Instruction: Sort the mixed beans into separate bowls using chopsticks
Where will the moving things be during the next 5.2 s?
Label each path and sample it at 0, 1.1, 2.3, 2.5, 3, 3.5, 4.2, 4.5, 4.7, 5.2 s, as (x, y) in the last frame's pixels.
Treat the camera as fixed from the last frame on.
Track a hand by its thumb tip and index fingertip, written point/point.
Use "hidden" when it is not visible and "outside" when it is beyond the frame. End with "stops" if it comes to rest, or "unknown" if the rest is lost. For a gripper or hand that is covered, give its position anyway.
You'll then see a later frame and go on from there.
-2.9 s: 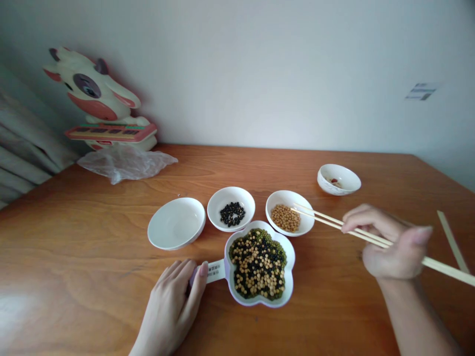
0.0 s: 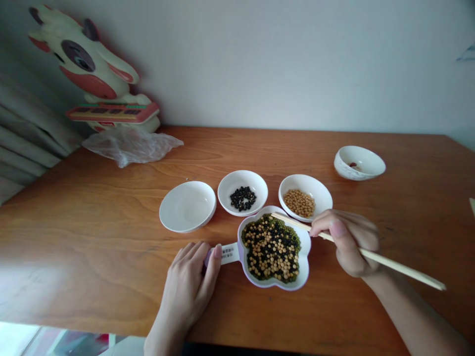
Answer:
pair of light wooden chopsticks: (355, 248) (347, 243) (333, 188) (341, 159) (302, 199) (300, 215) (292, 224) (290, 220) (298, 216) (339, 245)
right hand: (329, 226)/(315, 238) (341, 221)/(311, 243) (326, 159)/(295, 197) (308, 132)/(292, 183) (267, 195)/(286, 219) (256, 215)/(280, 244) (250, 226)/(276, 255) (250, 221)/(274, 252) (256, 213)/(279, 246) (312, 223)/(307, 256)

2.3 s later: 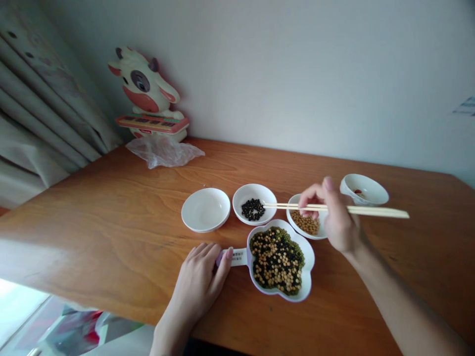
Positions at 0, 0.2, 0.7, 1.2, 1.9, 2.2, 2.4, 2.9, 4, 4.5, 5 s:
pair of light wooden chopsticks: (336, 209) (344, 187) (310, 215) (308, 227) (300, 234) (298, 231) (306, 228) (340, 260) (342, 270) (391, 287) (385, 270)
right hand: (331, 184)/(304, 213) (319, 163)/(303, 200) (280, 208)/(294, 231) (272, 222)/(288, 252) (265, 231)/(283, 261) (265, 227)/(282, 259) (272, 220)/(287, 254) (317, 237)/(310, 269) (337, 242)/(311, 274) (418, 300)/(347, 262) (422, 251)/(351, 266)

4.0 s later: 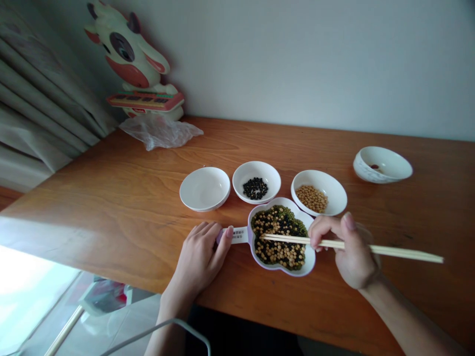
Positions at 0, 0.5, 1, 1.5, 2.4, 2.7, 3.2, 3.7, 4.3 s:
pair of light wooden chopsticks: (352, 247) (411, 265) (406, 247) (359, 247) (355, 244) (357, 246) (355, 246) (383, 252) (386, 260)
right hand: (348, 218)/(316, 251) (447, 280)/(358, 239) (463, 225)/(363, 243) (365, 223)/(322, 251) (355, 220)/(320, 251) (355, 219)/(320, 250) (355, 220)/(320, 251) (412, 229)/(337, 250) (418, 247)/(335, 240)

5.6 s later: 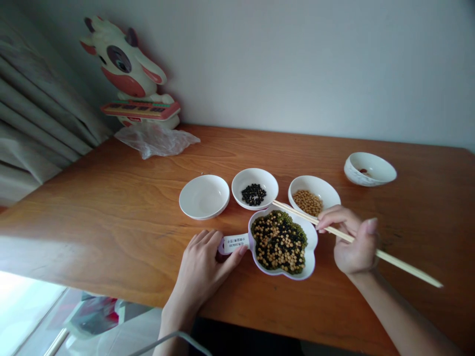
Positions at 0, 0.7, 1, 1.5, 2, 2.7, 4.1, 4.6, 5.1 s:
pair of light wooden chopsticks: (355, 242) (357, 244) (367, 245) (369, 249) (362, 248) (357, 249) (348, 250) stops
left hand: (240, 247)/(221, 255) (238, 243)/(219, 250) (234, 242)/(219, 252) (226, 234)/(221, 251) (218, 231)/(218, 250) stops
right hand: (373, 224)/(320, 231) (363, 222)/(322, 242) (379, 219)/(332, 250) (380, 228)/(333, 256) (372, 224)/(329, 254) (365, 225)/(325, 253) (358, 228)/(319, 252) (352, 228)/(317, 252) (356, 226)/(318, 252)

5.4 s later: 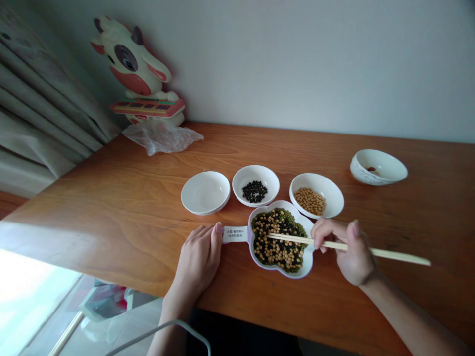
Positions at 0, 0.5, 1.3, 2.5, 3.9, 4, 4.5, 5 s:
pair of light wooden chopsticks: (349, 248) (347, 249) (352, 250) (382, 239) (322, 188) (322, 189) (309, 197) (312, 195)
right hand: (358, 224)/(319, 251) (359, 225)/(319, 252) (354, 226)/(320, 252) (406, 209)/(347, 236) (288, 179)/(299, 208) (288, 177)/(297, 209) (276, 184)/(288, 213) (277, 185)/(290, 213)

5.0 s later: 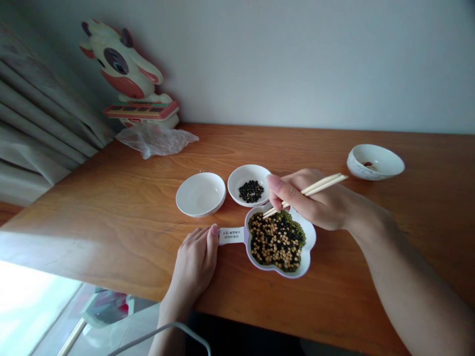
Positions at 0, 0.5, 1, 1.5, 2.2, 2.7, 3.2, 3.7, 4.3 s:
pair of light wooden chopsticks: (305, 194) (299, 197) (316, 189) (340, 183) (331, 193) (332, 191) (336, 194) (337, 179) (328, 183)
right hand: (269, 185)/(285, 213) (264, 185)/(280, 214) (278, 180)/(290, 213) (289, 198)/(312, 207) (290, 210)/(307, 217) (288, 206)/(309, 216) (293, 210)/(308, 217) (302, 183)/(305, 204) (295, 188)/(314, 206)

